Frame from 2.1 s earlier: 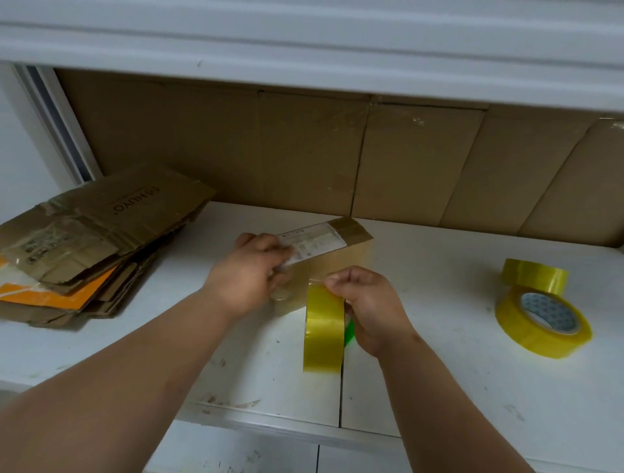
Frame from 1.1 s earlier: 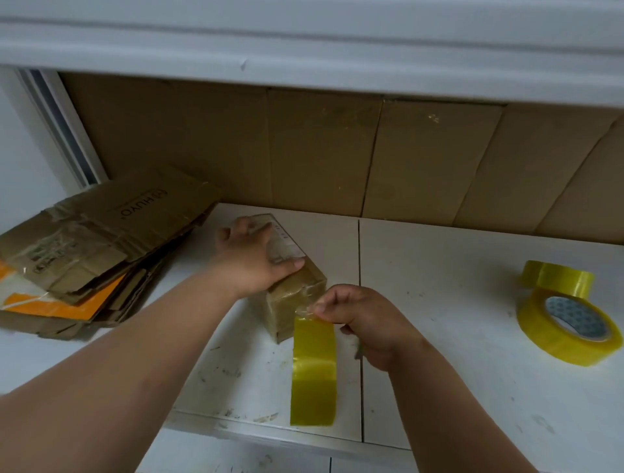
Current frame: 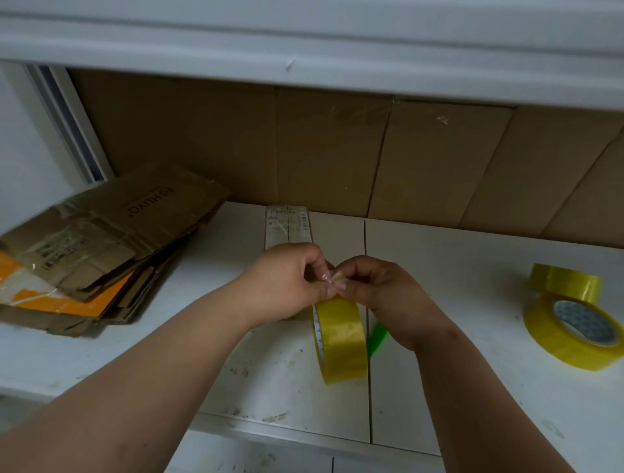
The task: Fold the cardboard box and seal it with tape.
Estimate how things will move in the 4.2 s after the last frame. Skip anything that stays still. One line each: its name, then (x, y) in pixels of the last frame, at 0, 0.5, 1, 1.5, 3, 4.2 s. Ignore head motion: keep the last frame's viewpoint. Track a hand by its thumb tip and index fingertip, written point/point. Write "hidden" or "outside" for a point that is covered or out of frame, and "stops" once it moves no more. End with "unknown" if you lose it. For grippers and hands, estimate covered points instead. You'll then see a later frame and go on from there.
small narrow cardboard box with white label: (289, 237) (289, 237) (289, 237) (289, 237) (299, 263) (295, 265)
yellow packing tape roll: (340, 337) (326, 320) (349, 327) (378, 290) (344, 305) (327, 298)
left hand: (338, 287)/(329, 279) (298, 260)/(292, 271) (252, 258)/(252, 270) (237, 270)/(229, 270) (282, 277)/(260, 262) (266, 276)/(259, 268)
right hand: (335, 283)/(329, 282) (340, 337)/(327, 313) (367, 313)/(352, 306) (359, 259)/(360, 262) (320, 265)/(325, 281) (316, 273)/(325, 279)

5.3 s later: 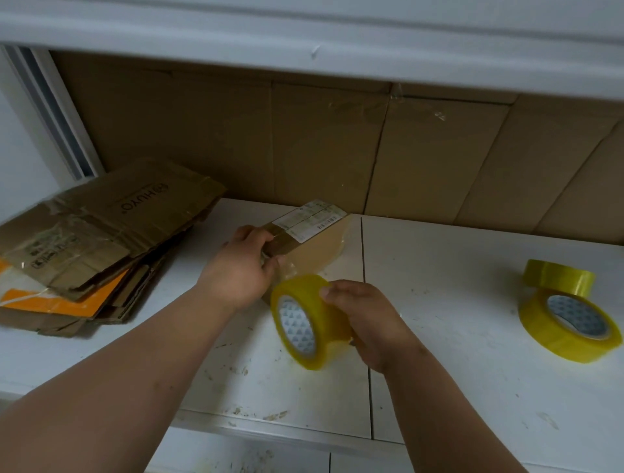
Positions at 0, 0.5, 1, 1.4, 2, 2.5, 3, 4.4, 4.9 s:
yellow packing tape roll: (309, 321) (309, 340) (314, 344) (313, 341) (314, 342) (313, 342) (311, 339) (316, 348) (308, 334)
green utility knife: (389, 341) (389, 341) (389, 341) (374, 343) (342, 283) (305, 287) (334, 285) hidden hidden
left hand: (279, 255)/(269, 234) (275, 248)/(269, 230) (292, 289)/(289, 301) (289, 293)/(286, 296) (286, 298)/(281, 297) (284, 296)/(281, 292) (279, 296)/(280, 294) (286, 265)/(281, 239) (282, 273)/(279, 238)
right hand: (316, 292)/(308, 292) (312, 322)/(303, 311) (309, 333)/(307, 311) (390, 348)/(358, 316) (339, 267)/(326, 264) (311, 269)/(297, 271) (352, 276)/(343, 283) (289, 294)/(298, 293) (319, 288)/(323, 285)

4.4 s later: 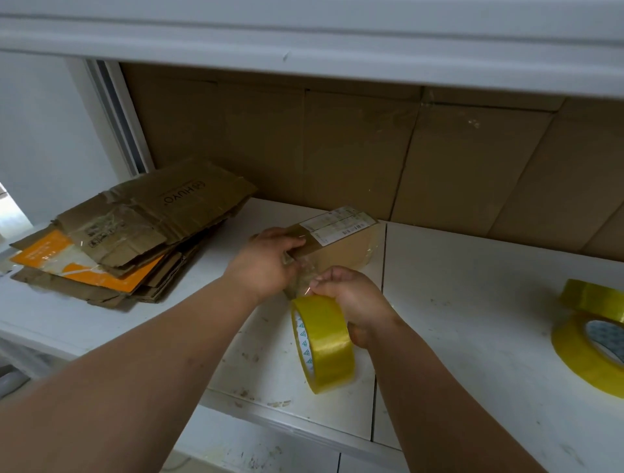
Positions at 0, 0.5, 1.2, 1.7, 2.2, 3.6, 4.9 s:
small narrow cardboard box with white label: (327, 246) (329, 248) (322, 247) (307, 255) (300, 256) (298, 238) (277, 267)
yellow packing tape roll: (323, 343) (318, 330) (323, 328) (334, 318) (339, 310) (361, 318) (328, 356)
left hand: (303, 262)/(301, 237) (298, 269)/(298, 236) (294, 281)/(294, 247) (257, 260)/(272, 225) (255, 254)/(264, 223) (244, 253)/(242, 201) (269, 262)/(239, 256)
right hand: (301, 289)/(310, 288) (333, 287)/(336, 283) (325, 279)/(327, 276) (342, 271)/(347, 272) (349, 262)/(351, 263) (357, 262)/(365, 264) (329, 295)/(334, 298)

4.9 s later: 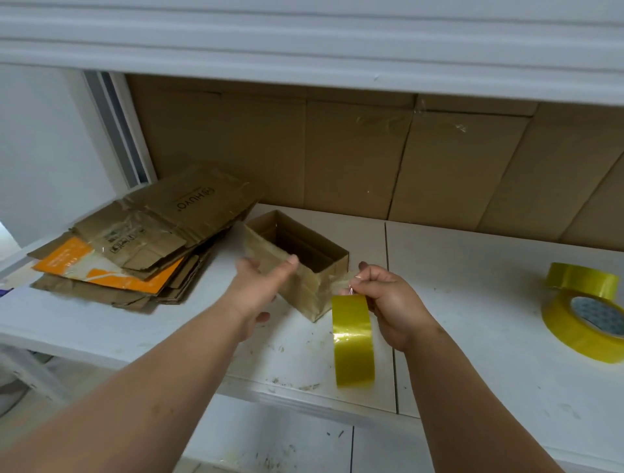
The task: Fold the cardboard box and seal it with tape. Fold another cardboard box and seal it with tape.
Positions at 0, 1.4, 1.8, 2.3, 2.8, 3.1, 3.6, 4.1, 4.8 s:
small narrow cardboard box with white label: (296, 263) (300, 206) stops
yellow packing tape roll: (353, 339) (288, 271) (226, 288) (189, 284) (192, 277) (224, 280) (401, 370) (563, 450) (611, 425)
brown HUYO cardboard box: (168, 216) (168, 216) (175, 218) (180, 223) (165, 206) (172, 205) (315, 250) (396, 337) (397, 348)
left hand: (294, 256)/(260, 254) (258, 206)/(255, 194) (159, 232)/(146, 225) (128, 222)/(111, 213) (93, 174)/(88, 182) (88, 162)/(84, 163) (245, 221)/(234, 222) (456, 372)/(459, 342) (384, 401)/(395, 338)
right hand: (349, 285)/(356, 286) (299, 234)/(299, 231) (233, 242)/(239, 240) (188, 240)/(188, 239) (202, 232)/(201, 232) (239, 230)/(239, 235) (421, 301)/(429, 312) (594, 374)/(617, 395) (610, 351)/outside

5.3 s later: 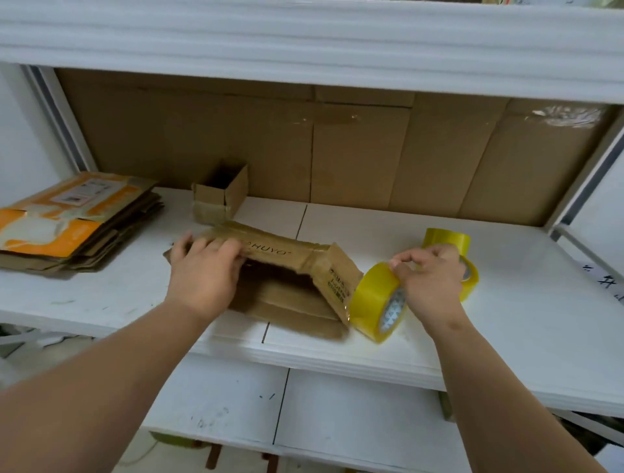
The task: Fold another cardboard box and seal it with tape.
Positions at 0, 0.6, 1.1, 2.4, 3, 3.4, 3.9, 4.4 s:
yellow packing tape roll: (378, 301) (404, 287) (394, 287) (386, 264) (379, 256) (380, 257) (377, 258) (381, 232)
brown HUYO cardboard box: (273, 277) (309, 246) (320, 239) (304, 237) (301, 245) (307, 244) (302, 242) (301, 240)
left hand: (238, 252)/(243, 253) (295, 206)/(305, 206) (271, 200)/(266, 160) (248, 204)/(248, 210) (260, 231)/(260, 203) (258, 274)/(262, 212) (264, 240)/(260, 208) (267, 231)/(257, 207)
right hand: (393, 261)/(390, 265) (404, 236)/(403, 247) (394, 249)/(405, 257) (352, 233)/(379, 224) (358, 253)/(381, 221) (368, 249)/(376, 224) (354, 226)/(373, 226) (351, 237)/(369, 227)

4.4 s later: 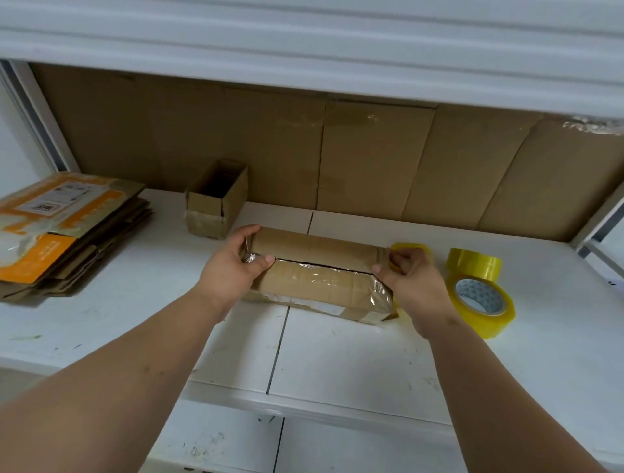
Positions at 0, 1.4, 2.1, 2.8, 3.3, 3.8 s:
yellow packing tape roll: (408, 258) (434, 312) (359, 349) (322, 355) (315, 336) (341, 284)
brown HUYO cardboard box: (318, 275) (350, 349) (353, 356) (389, 395) stops
left hand: (273, 255)/(261, 225) (291, 291)/(289, 274) (292, 303)/(293, 297) (318, 287)/(308, 292) (285, 255)/(279, 260) (274, 255)/(276, 264)
right hand: (373, 265)/(392, 250) (420, 298)/(437, 280) (363, 258)/(364, 273) (313, 274)/(313, 286) (342, 356)/(317, 278) (348, 262)/(337, 244)

